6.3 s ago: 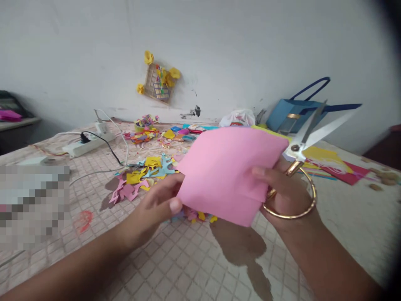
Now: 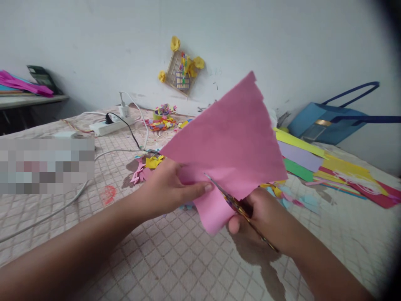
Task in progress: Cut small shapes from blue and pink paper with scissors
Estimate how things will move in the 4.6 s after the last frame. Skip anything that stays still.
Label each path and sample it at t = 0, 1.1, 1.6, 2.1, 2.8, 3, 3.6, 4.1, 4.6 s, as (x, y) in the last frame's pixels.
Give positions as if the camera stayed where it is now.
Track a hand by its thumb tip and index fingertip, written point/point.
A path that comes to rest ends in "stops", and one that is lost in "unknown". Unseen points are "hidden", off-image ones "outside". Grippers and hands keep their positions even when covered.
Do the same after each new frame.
gold-handled scissors: hidden (235, 206) (235, 206) (240, 205) (236, 206) (235, 205) (232, 200) (234, 202) (235, 195)
large pink paper sheet: (229, 146) (230, 156) (237, 164) (230, 154) (230, 155) (230, 154) (232, 157) (224, 155) (165, 154)
left hand: (212, 184)/(212, 168) (220, 193)/(217, 166) (221, 199)/(220, 168) (221, 194)/(217, 160) (222, 199)/(218, 165) (223, 199)/(218, 165) (225, 198)/(221, 164) (206, 161)/(208, 169) (156, 134)/(151, 129)

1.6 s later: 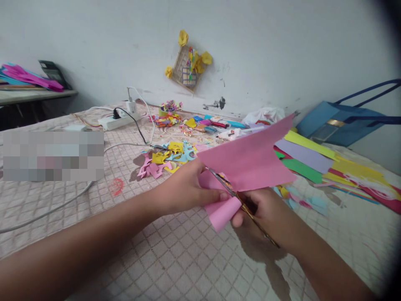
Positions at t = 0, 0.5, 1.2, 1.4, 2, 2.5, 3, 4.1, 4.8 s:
gold-handled scissors: (241, 203) (247, 203) (242, 203) (241, 203) (238, 198) (240, 199) (241, 193) (287, 172) (318, 169)
large pink paper sheet: (247, 161) (241, 150) (240, 152) (240, 151) (242, 153) (234, 152) (172, 150) (183, 151) (183, 151)
pink paper strip: hidden hidden hidden hidden hidden hidden (170, 142) (225, 174) (240, 175)
left hand: (229, 196)/(228, 165) (230, 191)/(225, 157) (230, 196)/(226, 162) (231, 195)/(225, 162) (233, 195)/(230, 161) (214, 157)/(216, 165) (163, 129)/(159, 124) (221, 172)/(205, 161) (220, 175)/(217, 172)
right hand: (223, 215)/(231, 213) (229, 213)/(239, 215) (233, 212)/(238, 217) (231, 211)/(236, 215) (236, 207)/(236, 213) (228, 201)/(239, 207) (233, 198)/(251, 202) (245, 185)/(258, 177) (261, 178)/(280, 170)

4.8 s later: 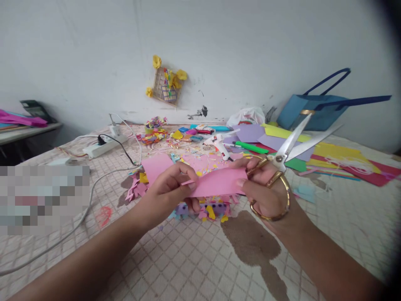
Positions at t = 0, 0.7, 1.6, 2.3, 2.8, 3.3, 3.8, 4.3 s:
gold-handled scissors: (279, 165) (231, 189) (229, 188) (230, 189) (231, 189) (234, 188) (232, 188) (222, 205)
pink paper strip: (217, 182) (223, 232) (221, 218) (216, 213) (208, 202) (206, 200) (204, 199) (205, 214)
left hand: (198, 186)/(194, 184) (195, 208)/(196, 220) (206, 199)/(205, 201) (202, 197)/(203, 199) (195, 187)/(196, 186) (194, 188)/(194, 186) (191, 187)/(193, 185) (200, 209)/(202, 213)
right hand: (237, 181)/(251, 171) (218, 217)/(219, 210) (216, 216)/(222, 206) unknown

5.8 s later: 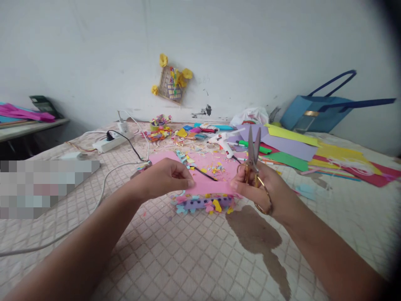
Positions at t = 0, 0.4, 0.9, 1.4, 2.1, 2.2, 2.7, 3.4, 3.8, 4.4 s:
gold-handled scissors: (253, 171) (243, 181) (243, 179) (240, 177) (275, 172) (283, 169) (289, 168) (243, 183) (227, 197) (227, 200)
pink paper strip: (212, 188) (218, 201) (213, 195) (209, 214) (234, 176) (239, 174) (245, 167) (218, 131) (230, 153) (238, 154)
left hand: (196, 186)/(190, 188) (200, 193)/(197, 198) (192, 184)/(187, 189) (186, 188)/(180, 191) (235, 211)/(225, 214) (226, 198)/(218, 205) (216, 186)/(210, 193) (199, 167)/(197, 176) (211, 181)/(204, 190) (212, 183)/(205, 191)
right hand: (231, 187)/(240, 180) (225, 194)/(231, 186) (228, 196)/(237, 190) (221, 198)/(231, 190) (238, 173)/(250, 173) (242, 171)/(253, 173) (250, 165)/(263, 170) (226, 185)/(232, 187) (213, 206)/(222, 203) (211, 210)/(226, 208)

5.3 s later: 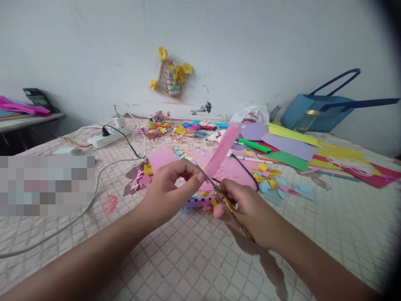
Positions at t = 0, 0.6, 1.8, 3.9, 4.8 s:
pink paper strip: (222, 151) (223, 149) (203, 144) (190, 161) (193, 163)
left hand: (203, 176)/(198, 184) (207, 177)/(200, 187) (204, 177)/(204, 184) (181, 151)/(179, 151) (184, 157)/(179, 156)

